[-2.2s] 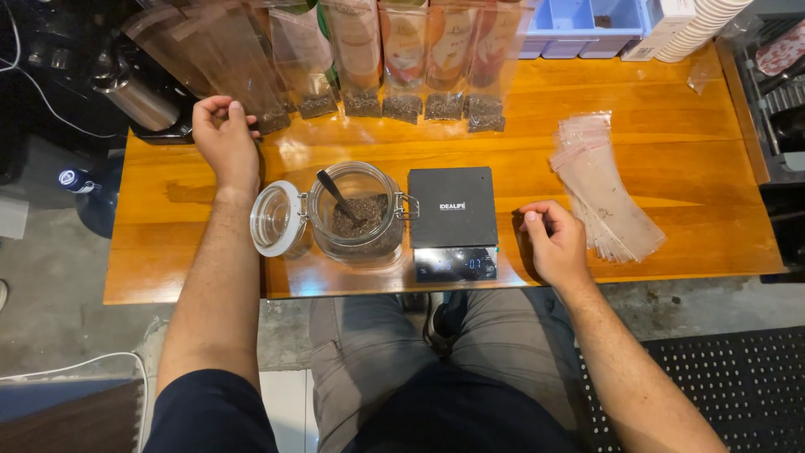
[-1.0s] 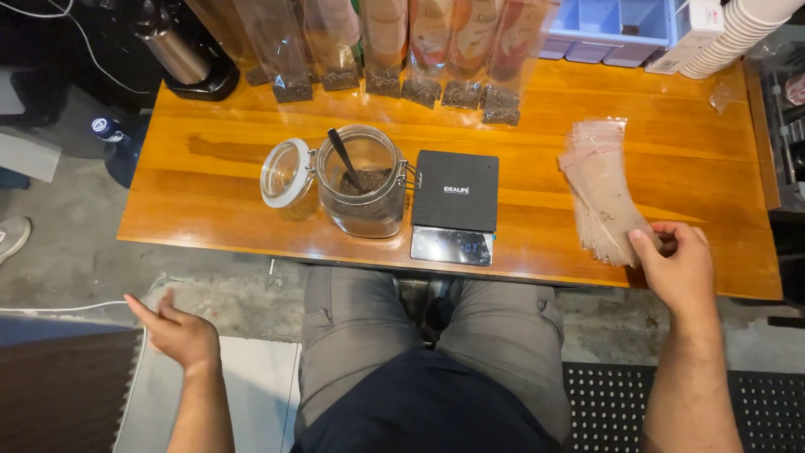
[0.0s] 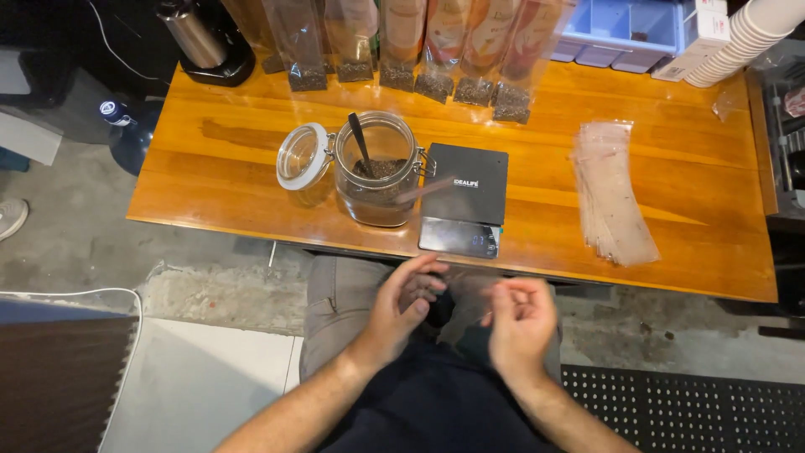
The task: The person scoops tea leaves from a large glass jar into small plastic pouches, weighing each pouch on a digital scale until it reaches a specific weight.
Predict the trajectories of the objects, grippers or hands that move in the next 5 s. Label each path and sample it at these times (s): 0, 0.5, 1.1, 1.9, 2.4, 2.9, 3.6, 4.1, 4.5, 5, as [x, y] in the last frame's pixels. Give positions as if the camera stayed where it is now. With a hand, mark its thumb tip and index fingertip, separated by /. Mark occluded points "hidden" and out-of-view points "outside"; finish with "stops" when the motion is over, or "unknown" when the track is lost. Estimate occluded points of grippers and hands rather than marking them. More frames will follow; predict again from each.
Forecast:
clear plastic zip pouch: [455, 252] [375, 273] [350, 278] [356, 268] [352, 265] [356, 265] [354, 266] [352, 262] [350, 253] [354, 248]
long metal spoon: [362, 145] [362, 145] [363, 141] hidden hidden hidden [371, 144] [398, 143] [429, 117] [438, 116]
left hand: [425, 304]/[435, 257] [379, 261]/[390, 259] [368, 275]/[363, 273] [374, 271]/[370, 265] [371, 269]/[364, 256] [374, 268]/[367, 257] [374, 269]/[369, 264] [374, 268]/[371, 256] [377, 266]/[373, 246] [386, 266]/[381, 234]
right hand: [499, 286]/[505, 289] [417, 311]/[421, 303] [363, 122]/[363, 115] [343, 150]/[359, 143] [363, 163]/[365, 151] [352, 158]/[356, 152] [367, 128]/[387, 137] [398, 104]/[420, 129] [466, 64]/[459, 96] [485, 60]/[475, 90]

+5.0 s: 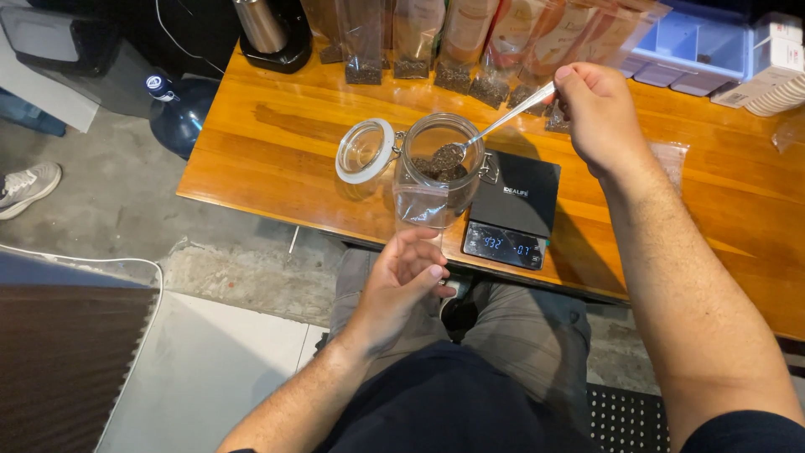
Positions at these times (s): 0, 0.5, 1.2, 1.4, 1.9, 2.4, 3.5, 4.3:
clear plastic zip pouch: [416, 249] [418, 250] [419, 251] [419, 251] [420, 252] [420, 252] [420, 265] [421, 268]
long metal spoon: [499, 122] [501, 121] [503, 121] [503, 121] [502, 122] [505, 117] [492, 158] [507, 90]
left hand: [441, 269]/[437, 236] [439, 269]/[438, 236] [442, 273]/[439, 236] [442, 273]/[438, 237] [442, 272]/[439, 237] [444, 272]/[442, 238] [414, 250]/[434, 251] [401, 248]/[444, 222]
right hand: [561, 71]/[548, 101] [563, 69]/[550, 98] [566, 71]/[553, 98] [564, 72]/[550, 98] [564, 71]/[550, 98] [569, 69]/[562, 93] [541, 91]/[536, 129] [583, 30]/[573, 55]

